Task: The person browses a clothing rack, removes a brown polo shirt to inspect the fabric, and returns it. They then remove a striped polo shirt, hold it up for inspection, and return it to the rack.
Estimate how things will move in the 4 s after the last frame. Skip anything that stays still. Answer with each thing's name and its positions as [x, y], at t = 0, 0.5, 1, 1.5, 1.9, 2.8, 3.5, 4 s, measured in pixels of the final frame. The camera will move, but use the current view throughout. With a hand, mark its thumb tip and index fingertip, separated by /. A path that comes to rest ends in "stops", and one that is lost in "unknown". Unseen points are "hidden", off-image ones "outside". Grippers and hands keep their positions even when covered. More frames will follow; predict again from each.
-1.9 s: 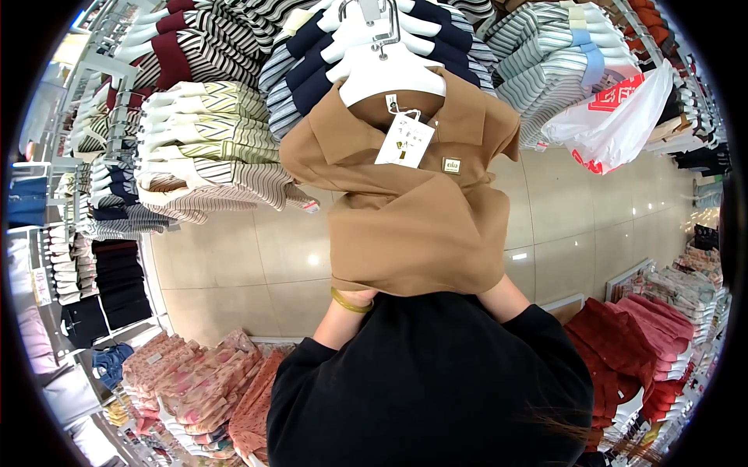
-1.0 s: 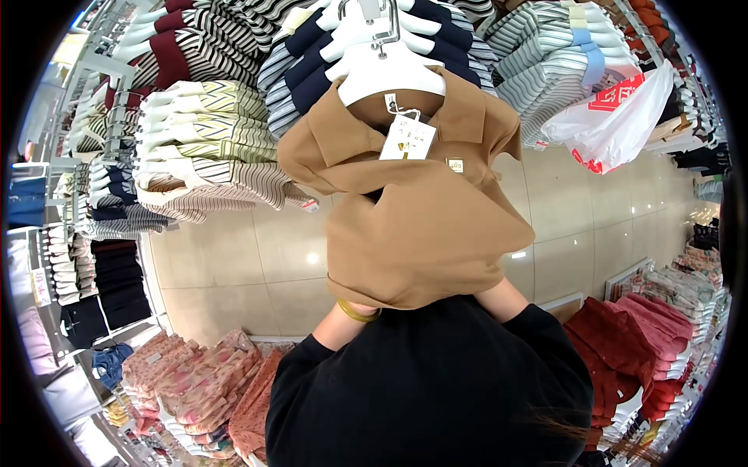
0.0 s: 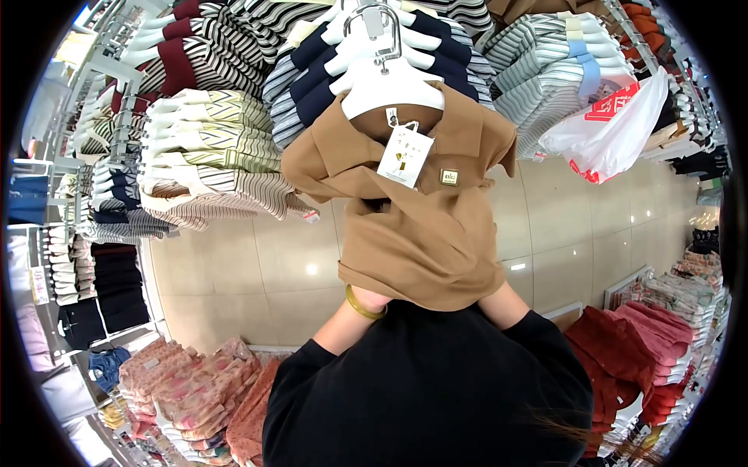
left hand: [411, 268]/[394, 212] [378, 229]/[392, 203] [365, 225]/[385, 197] [374, 234]/[394, 211] [368, 235]/[358, 202] [301, 243]/[298, 221] [318, 226]/[315, 211] [409, 231]/[395, 205]

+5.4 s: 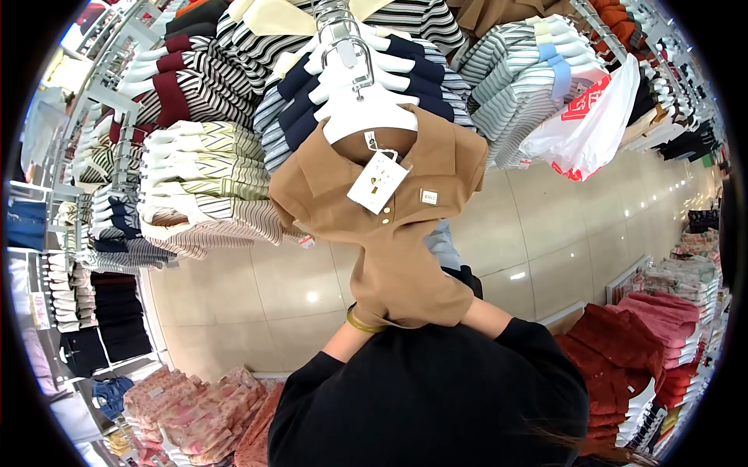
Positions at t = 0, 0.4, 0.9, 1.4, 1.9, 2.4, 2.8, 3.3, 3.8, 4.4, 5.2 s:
brown polo shirt on white hanger: [392, 222] [391, 224] [388, 211] [384, 206] [378, 185] [390, 181] [406, 159] [603, 193] [494, 167] [438, 186] [503, 217]
left hand: [395, 270]/[392, 246] [385, 273]/[381, 247] [279, 250]/[273, 236] [354, 271]/[362, 265] [283, 190]/[264, 184] [329, 162]/[308, 158] [336, 204]/[320, 174] [397, 311]/[413, 252] [443, 253]/[442, 245] [353, 267]/[353, 256] [346, 281]/[345, 277]

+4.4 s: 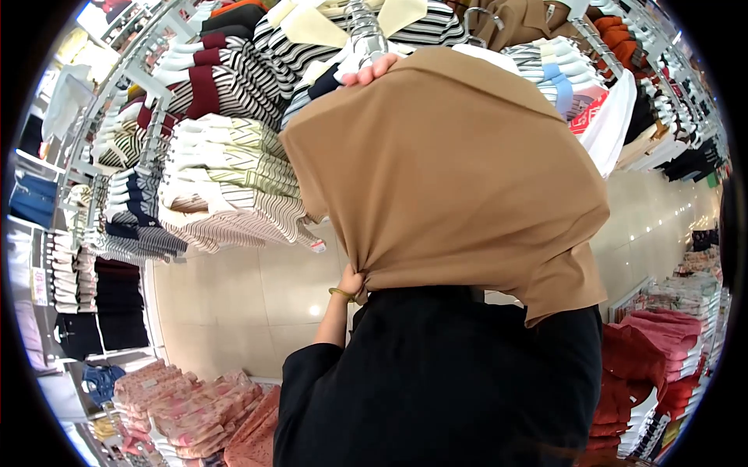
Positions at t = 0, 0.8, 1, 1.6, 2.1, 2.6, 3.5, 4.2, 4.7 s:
brown polo shirt on white hanger: [450, 187] [508, 213] [518, 212] [519, 211] [524, 209] [506, 209] [515, 229] [397, 176] [390, 177]
left hand: [364, 268]/[365, 258] [358, 278]/[357, 274] [362, 275]/[363, 269] [362, 275]/[366, 269] [369, 278]/[371, 276] [375, 299]/[365, 298] [374, 300]/[365, 302] [377, 269]/[374, 250] [378, 260]/[376, 247]
right hand: [400, 71]/[365, 75] [551, 90]/[535, 80] [560, 96]/[544, 90] [546, 93]/[536, 88] [551, 93]/[533, 90] [567, 97]/[541, 90] [511, 98]/[513, 96] [426, 127]/[439, 113] [410, 131]/[419, 119]

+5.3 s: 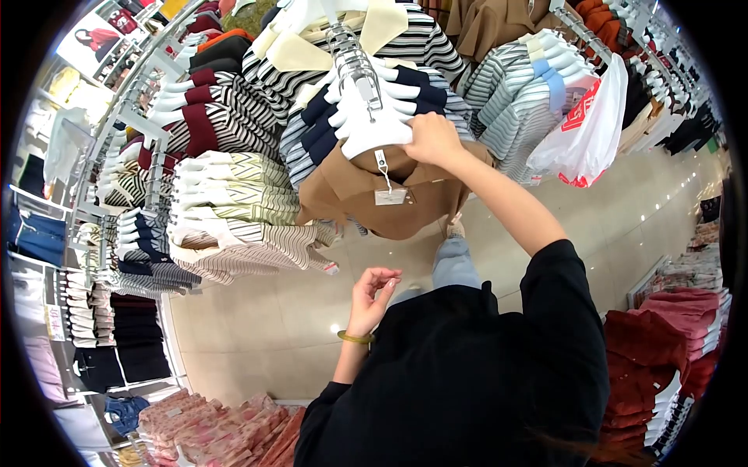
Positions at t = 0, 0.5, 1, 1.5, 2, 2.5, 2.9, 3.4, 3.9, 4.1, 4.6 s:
brown polo shirt on white hanger: [392, 193] [385, 198] [369, 199] [375, 195] [390, 201] [397, 210] [388, 211] [414, 214] [566, 259] [637, 256] [691, 178]
left hand: [394, 282]/[393, 273] [392, 272]/[391, 267] [354, 246]/[345, 235] [299, 190]/[275, 171] [342, 227]/[337, 219] [359, 258]/[349, 251] [377, 276]/[366, 260] [398, 282]/[394, 274] [443, 286]/[438, 284] [454, 270]/[452, 269] [546, 116]/[544, 101]
right hand: [409, 143]/[417, 135] [398, 151]/[411, 141] [420, 176]/[431, 159] [440, 216]/[442, 213] [437, 234]/[441, 215] [455, 159]/[497, 146] [405, 156]/[405, 132] [496, 150]/[507, 137] [670, 261]/[684, 255] unknown

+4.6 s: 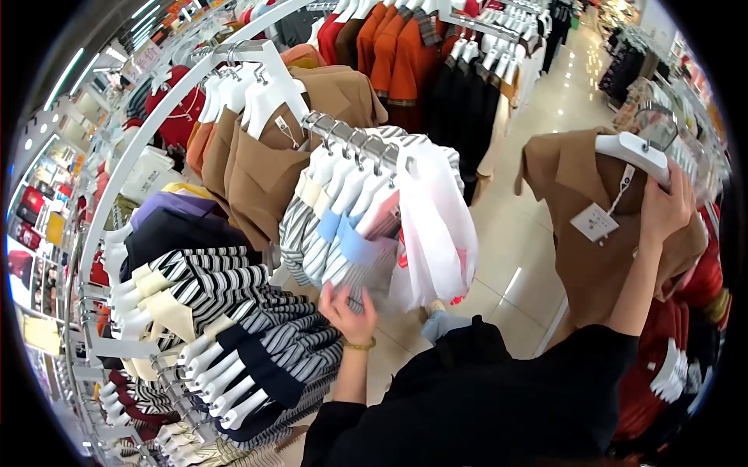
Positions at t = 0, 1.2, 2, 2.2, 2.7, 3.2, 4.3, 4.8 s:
brown polo shirt on white hanger: [602, 222] [363, 36] [321, 107] [291, 137] [287, 128] [273, 148] [227, 233] [227, 233]
left hand: [362, 294]/[347, 288] [329, 193]/[300, 163] [337, 203]/[328, 164] [340, 203]/[330, 164] [294, 195]/[281, 190] [291, 211]/[268, 200] [368, 398]/[363, 396] [336, 439]/[332, 436]
right hand: [663, 168]/[669, 158] outside [309, 65]/[305, 53] [301, 92]/[298, 78] [309, 73]/[302, 65] [303, 92]/[298, 86] [473, 34]/[463, 24] [275, 453]/[267, 451]

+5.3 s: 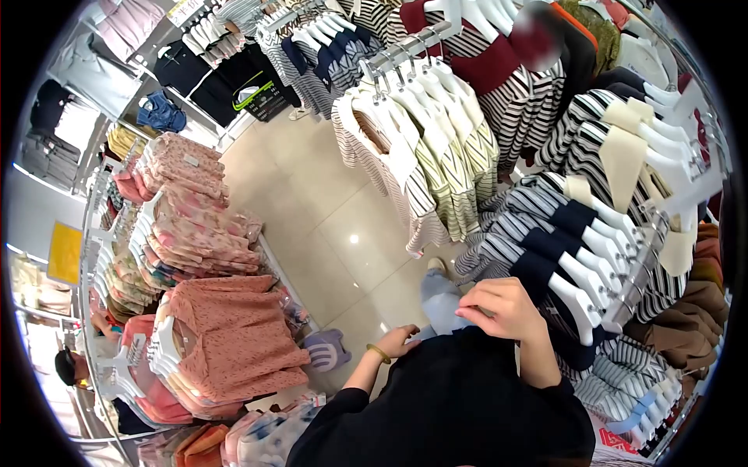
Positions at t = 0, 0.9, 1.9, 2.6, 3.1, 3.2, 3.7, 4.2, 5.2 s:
cream polo shirt with thin dark stripes: [383, 173] [383, 173] [382, 180] [386, 203] [388, 196] [390, 196] [391, 195] [389, 189] [404, 228]
left hand: [419, 341]/[418, 332] [373, 145]/[370, 138] [356, 99]/[366, 83] [372, 123]/[372, 115] [377, 121]/[377, 113] [380, 119]/[381, 106] [373, 125]/[373, 113] [354, 125]/[361, 108] [306, 242]/[320, 222]
right hand: [465, 310]/[470, 305] [458, 173]/[463, 169] [449, 155]/[449, 149] [423, 150]/[437, 139] [418, 145]/[427, 133] [413, 150]/[424, 137] [421, 161]/[429, 145] [428, 186]/[436, 154] [374, 271]/[402, 245]

